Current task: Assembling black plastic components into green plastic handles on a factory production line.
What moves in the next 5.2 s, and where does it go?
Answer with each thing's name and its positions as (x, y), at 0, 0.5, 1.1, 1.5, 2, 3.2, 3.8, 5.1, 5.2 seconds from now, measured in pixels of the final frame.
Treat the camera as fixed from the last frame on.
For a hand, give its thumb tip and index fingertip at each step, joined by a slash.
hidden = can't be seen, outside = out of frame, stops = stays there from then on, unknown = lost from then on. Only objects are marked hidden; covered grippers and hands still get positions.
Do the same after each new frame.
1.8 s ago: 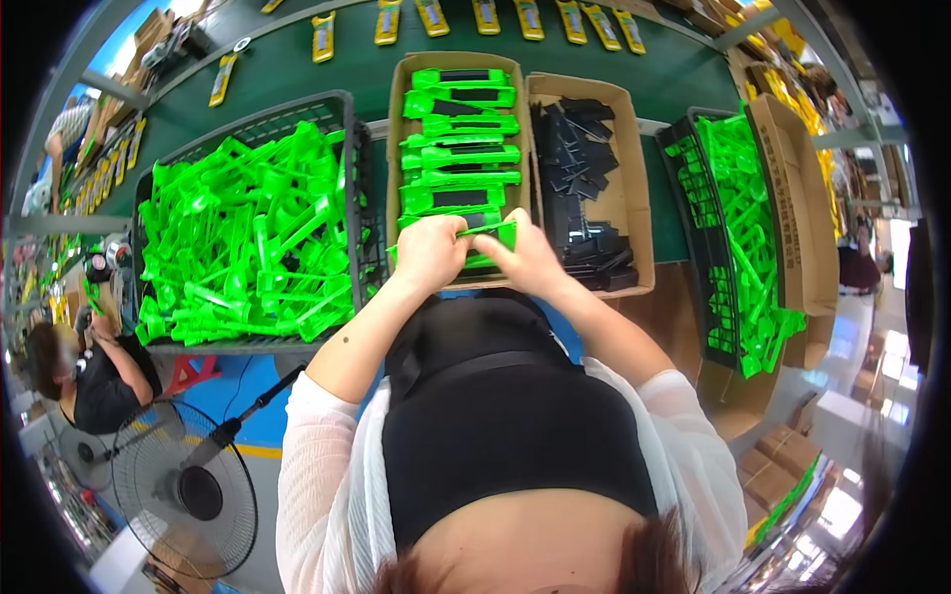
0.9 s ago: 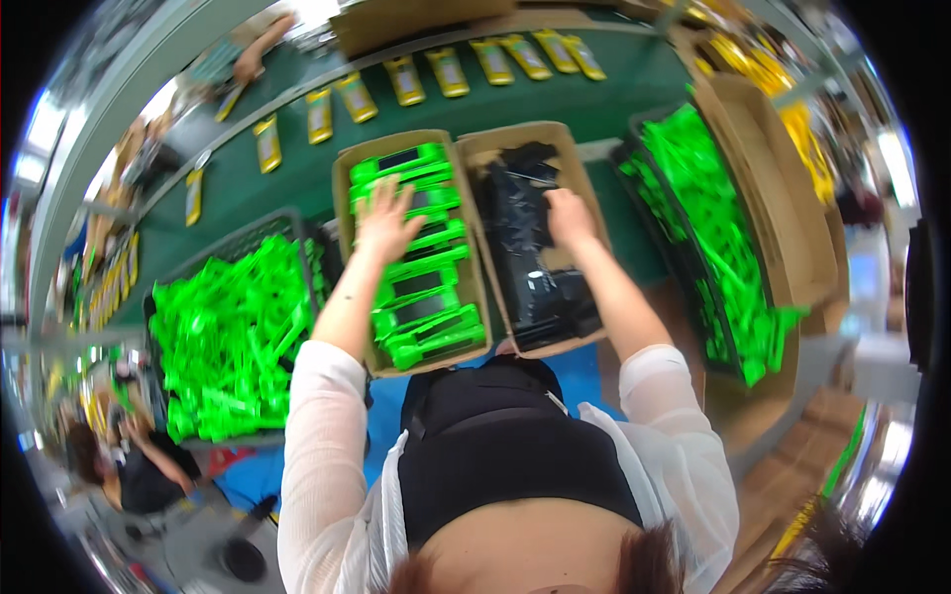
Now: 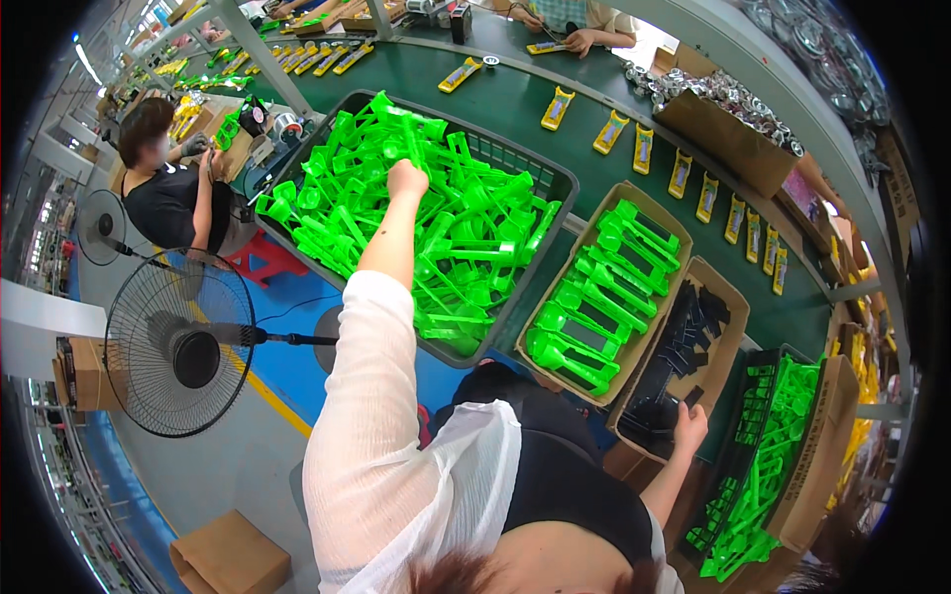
green plastic handle: (404, 146) (473, 218) (607, 315) (590, 349) (591, 349) (611, 311) stops
black plastic plate: (691, 399) (665, 349) (630, 360) (606, 353) (600, 351) (619, 316) stops
green plastic handle: hidden hidden hidden hidden hidden hidden (463, 209) (549, 320) (563, 327)
left hand: (420, 166)/(410, 170) (468, 263)/(477, 254) (576, 330)/(583, 320) (571, 338)/(577, 337) (569, 337)/(574, 335) (591, 239)/(605, 221) (453, 206)/(459, 208) (528, 307)/(552, 306) (548, 315)/(563, 282)
right hand: (684, 404)/(690, 418) (660, 350)/(659, 346) (643, 368)/(639, 374) (622, 358)/(619, 366) (613, 358)/(624, 365) (652, 381)/(664, 385) (658, 380)/(667, 382) (600, 326)/(596, 317) (611, 337)/(612, 333)

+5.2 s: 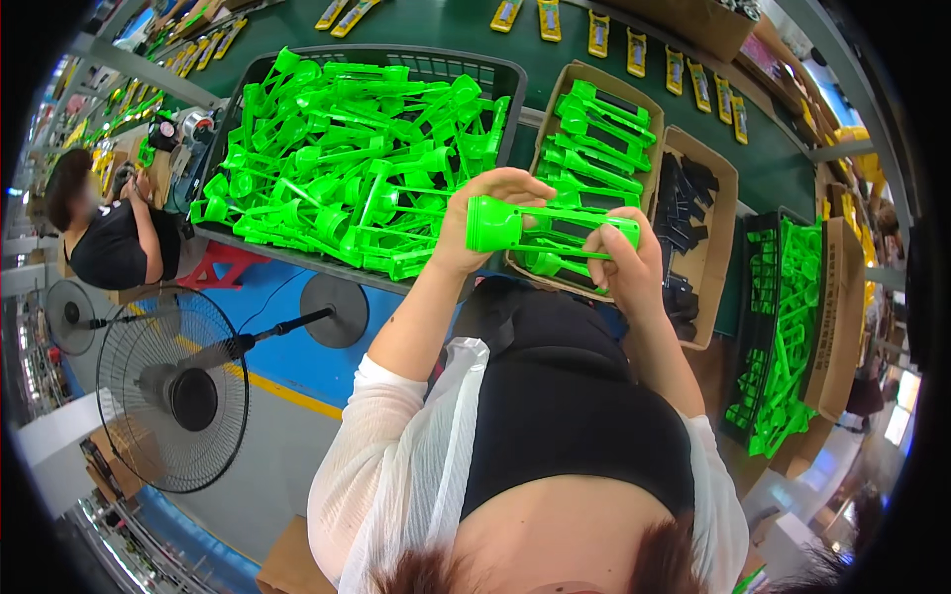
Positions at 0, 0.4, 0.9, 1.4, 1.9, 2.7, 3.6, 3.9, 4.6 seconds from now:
green plastic handle: (550, 230) (575, 249) (652, 258) (712, 240) (688, 241) (661, 212) (630, 238) (624, 234) (632, 245)
black plastic plate: hidden hidden (672, 234) (686, 274) (687, 251) (660, 234) (629, 240) (623, 237) (624, 248)
left hand: (529, 222)/(535, 181) (501, 238)/(526, 233) (596, 273)/(589, 247) (659, 259)/(662, 248) (642, 248)/(638, 225) (602, 233)/(617, 225) (580, 234)/(586, 229) (573, 232)/(577, 228) (587, 247)/(586, 239)
right hand: (608, 229)/(606, 223) (612, 239)/(592, 254) (668, 249)/(678, 246) (672, 285)/(681, 272) (678, 247)/(677, 241) (653, 255)/(659, 246) (641, 241)/(641, 256) (635, 238)/(645, 260) (629, 248)/(639, 252)

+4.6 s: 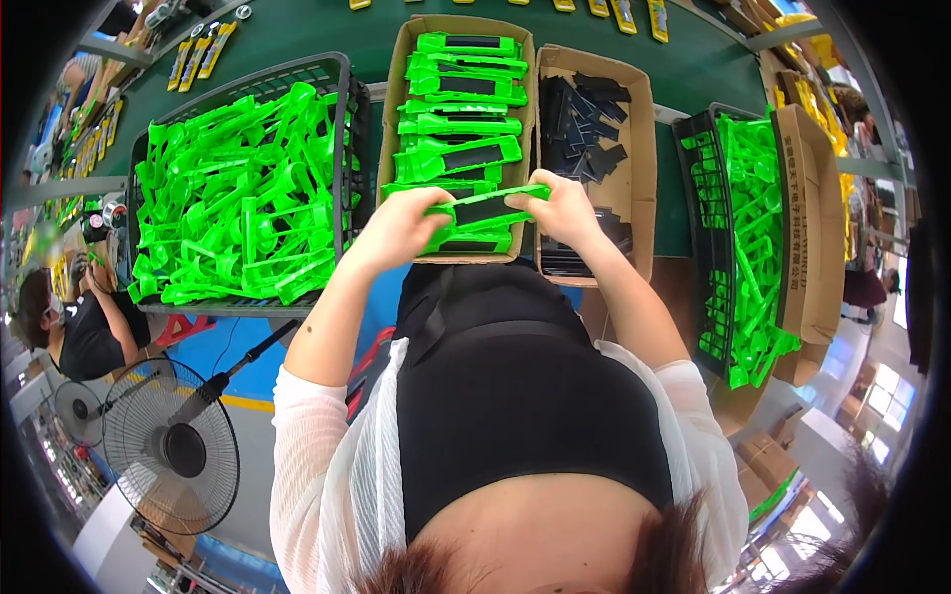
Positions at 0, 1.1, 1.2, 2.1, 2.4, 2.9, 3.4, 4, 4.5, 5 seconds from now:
green plastic handle: (478, 211) (438, 113) stops
black plastic plate: (486, 209) (443, 113) stops
green plastic handle: hidden hidden hidden (450, 162) (532, 171) (501, 175) (511, 174) (480, 203) (477, 198) (484, 209)
black plastic plate: hidden (589, 158) (590, 155) (573, 181) (522, 192) (526, 198) (524, 196) (504, 203) (495, 195) (494, 209)
left hand: (449, 219)/(449, 209) (380, 205)/(380, 191) (385, 199)/(385, 189) (447, 222)/(459, 209) (501, 208)/(510, 192) (477, 206)/(492, 205) (476, 203)/(492, 198) (451, 211)/(454, 203) (449, 207)/(454, 197) (476, 224)/(453, 216)
right hand: (508, 202)/(528, 200) (606, 167)/(605, 153) (608, 163)/(601, 149) (570, 184)/(557, 188) (524, 190)/(512, 191) (563, 192)/(553, 183) (539, 199)/(536, 203) (526, 200)/(538, 216) (514, 190)/(526, 205) (508, 205)/(531, 208)

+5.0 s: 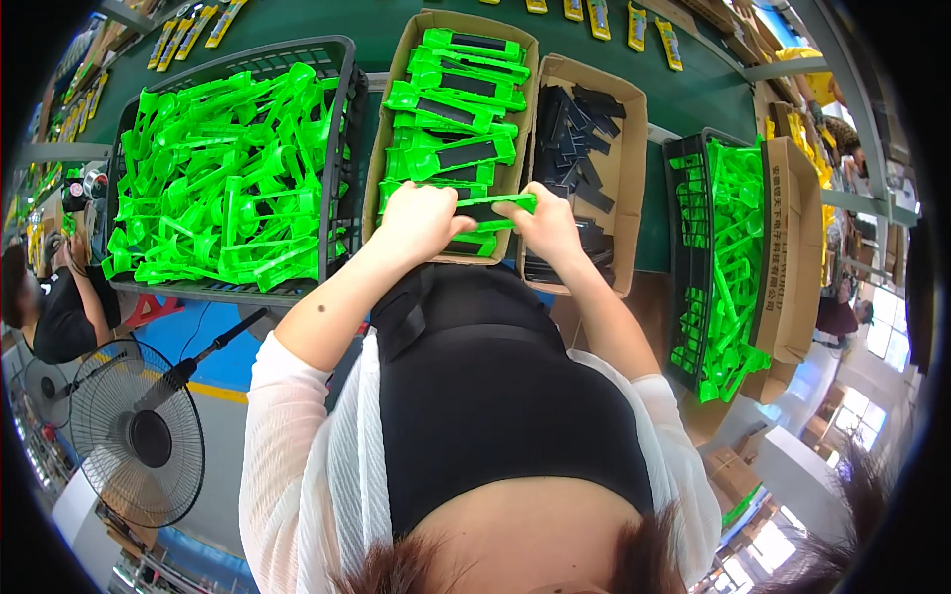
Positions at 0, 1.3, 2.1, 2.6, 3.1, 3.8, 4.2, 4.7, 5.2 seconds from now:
green plastic handle: (473, 209) (438, 160) (429, 177) stops
black plastic plate: (483, 211) (455, 155) (436, 178) stops
green plastic handle: hidden hidden (203, 153) (376, 134) (472, 165) (508, 145) (459, 213) (453, 222) (462, 214)
black plastic plate: hidden hidden hidden hidden (572, 196) (506, 198) (491, 224) (476, 219) (470, 213)
left hand: (465, 224)/(442, 214) (459, 205)/(453, 144) (190, 161)/(189, 150) (363, 174)/(367, 161) (444, 188)/(451, 174) (466, 197)/(475, 173) (424, 207)/(434, 196) (432, 221)/(435, 214) (439, 217)/(436, 209)
right hand: (498, 208)/(520, 213) (583, 197)/(592, 183) (578, 196)/(600, 185) (586, 184)/(603, 184) (581, 208)/(587, 213) (503, 201)/(501, 205) (517, 220)/(519, 230) (492, 214)/(504, 221) (489, 209)/(512, 215)

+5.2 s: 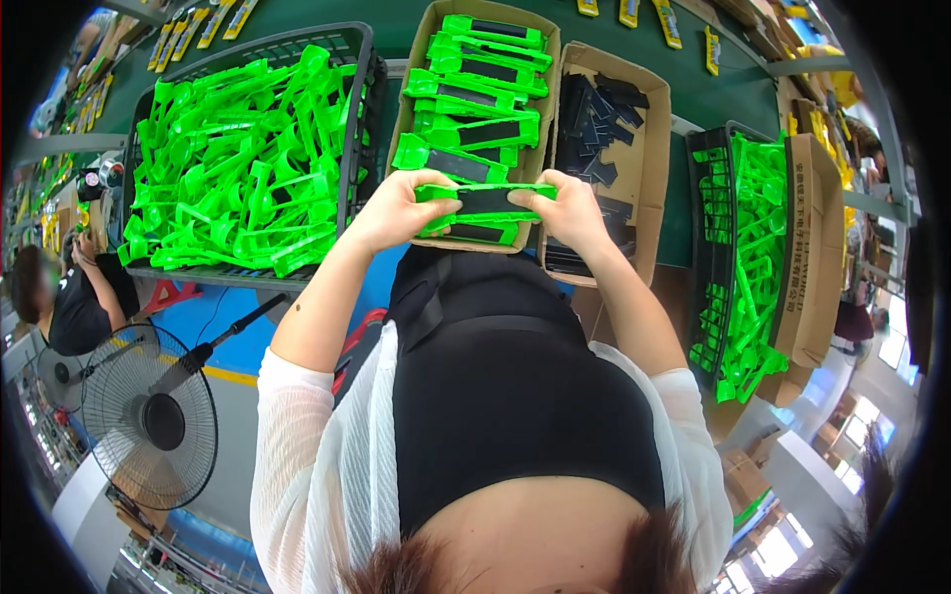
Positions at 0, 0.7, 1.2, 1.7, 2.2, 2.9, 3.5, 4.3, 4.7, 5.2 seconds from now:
green plastic handle: (484, 202) (492, 207) (457, 196) (456, 175) stops
black plastic plate: (492, 200) (512, 209) (468, 195) (464, 175) stops
green plastic handle: hidden hidden hidden hidden (262, 190) (252, 126) (466, 196) (442, 187) (456, 202) (451, 198)
black plastic plate: hidden hidden hidden hidden (586, 211) (586, 185) (479, 197) (449, 185) (461, 200) (458, 198)
left hand: (461, 204)/(458, 196) (512, 211)/(497, 202) (510, 212)/(504, 166) (448, 168)/(430, 129) (268, 200)/(259, 209) (254, 140)/(259, 134) (441, 209)/(444, 195) (414, 194)/(416, 188) (419, 206)/(423, 200) (444, 202)/(418, 198)
right hand: (512, 198)/(535, 204) (504, 239)/(522, 194) (581, 225)/(595, 203) (576, 183)/(593, 180) (587, 218)/(596, 207) (594, 190)/(594, 191) (501, 197)/(511, 205) (466, 185)/(496, 179) (478, 196)/(505, 195) (474, 197)/(502, 195)

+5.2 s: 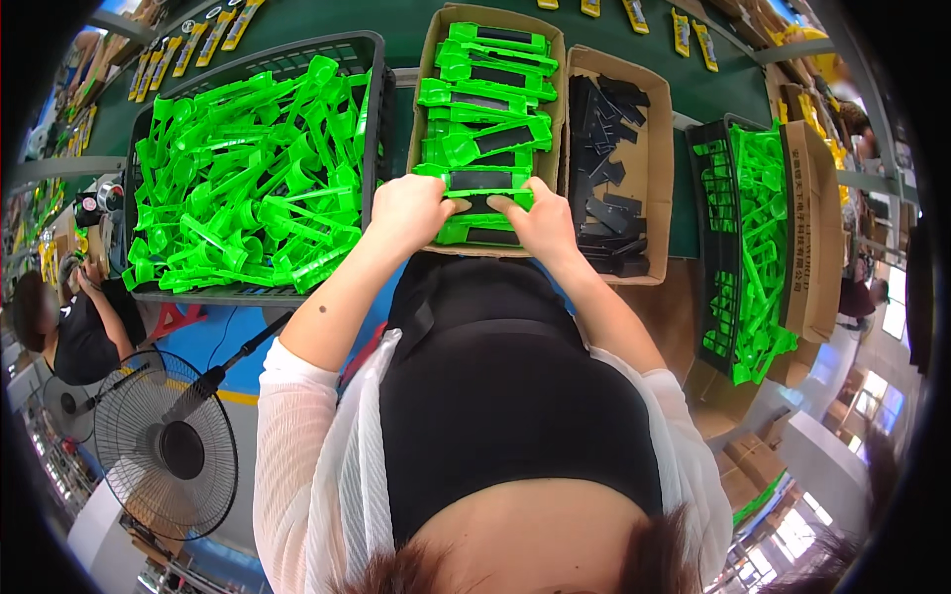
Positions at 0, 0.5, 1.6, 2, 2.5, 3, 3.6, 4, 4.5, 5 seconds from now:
green plastic handle: (470, 203) (482, 207) (484, 170) (474, 181) (474, 181) (474, 181) hidden hidden hidden hidden
black plastic plate: (478, 203) (501, 208) (498, 171) (483, 181) (483, 181) (483, 181) hidden hidden hidden hidden
green plastic handle: hidden hidden hidden hidden (244, 195) (423, 134) (487, 160) (480, 227) (484, 218) (495, 209)
black plastic plate: hidden hidden (605, 204) (616, 204) (647, 196) (549, 167) (524, 200) (503, 222) (497, 213) (501, 207)
left hand: (465, 208)/(439, 206) (519, 213)/(486, 204) (519, 183)/(502, 137) (470, 156)/(457, 112) (286, 193)/(290, 184) (386, 182)/(409, 186) (462, 198)/(473, 187) (452, 228)/(457, 219) (457, 220)/(463, 212) (476, 212)/(459, 208)
right hand: (495, 202)/(520, 198) (522, 234)/(529, 193) (603, 211)/(617, 199) (609, 210)/(625, 200) (634, 195)/(640, 201) (555, 184)/(544, 186) (540, 202)/(539, 209) (525, 223)/(535, 235) (518, 211)/(559, 201) (522, 206)/(546, 210)

